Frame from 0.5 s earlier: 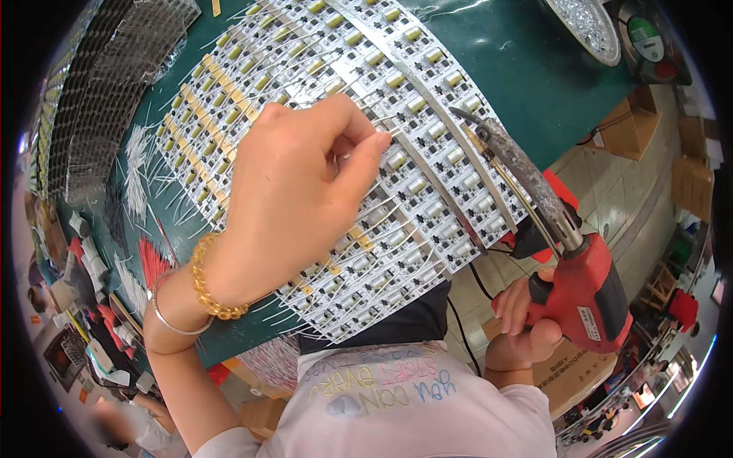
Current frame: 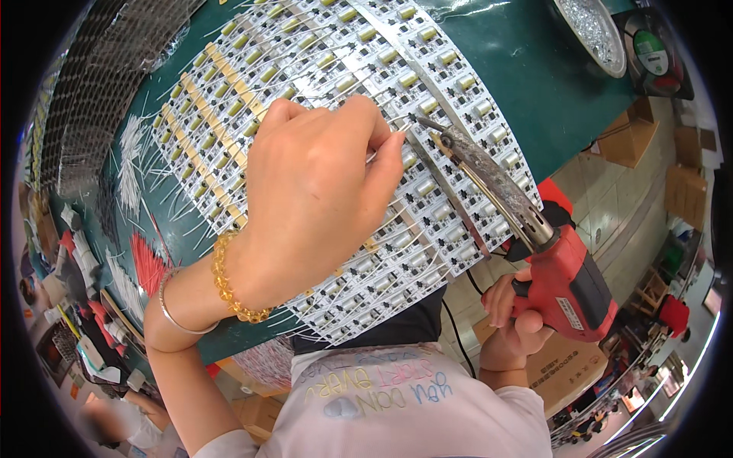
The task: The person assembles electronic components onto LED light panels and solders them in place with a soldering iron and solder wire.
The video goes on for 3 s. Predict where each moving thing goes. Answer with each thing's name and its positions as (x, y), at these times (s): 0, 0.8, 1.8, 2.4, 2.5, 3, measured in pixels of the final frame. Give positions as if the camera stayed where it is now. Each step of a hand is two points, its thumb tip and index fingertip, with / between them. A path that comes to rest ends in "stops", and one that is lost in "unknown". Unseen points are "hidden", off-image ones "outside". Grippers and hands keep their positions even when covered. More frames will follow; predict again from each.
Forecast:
red soldering gun: (547, 243) (547, 247) (548, 256) stops
left hand: (390, 143)/(373, 153) (389, 143)/(370, 157) (406, 150)/(387, 152) stops
right hand: (542, 330)/(523, 263) (535, 333)/(524, 253) (534, 342)/(522, 275) (536, 347)/(523, 278) stops

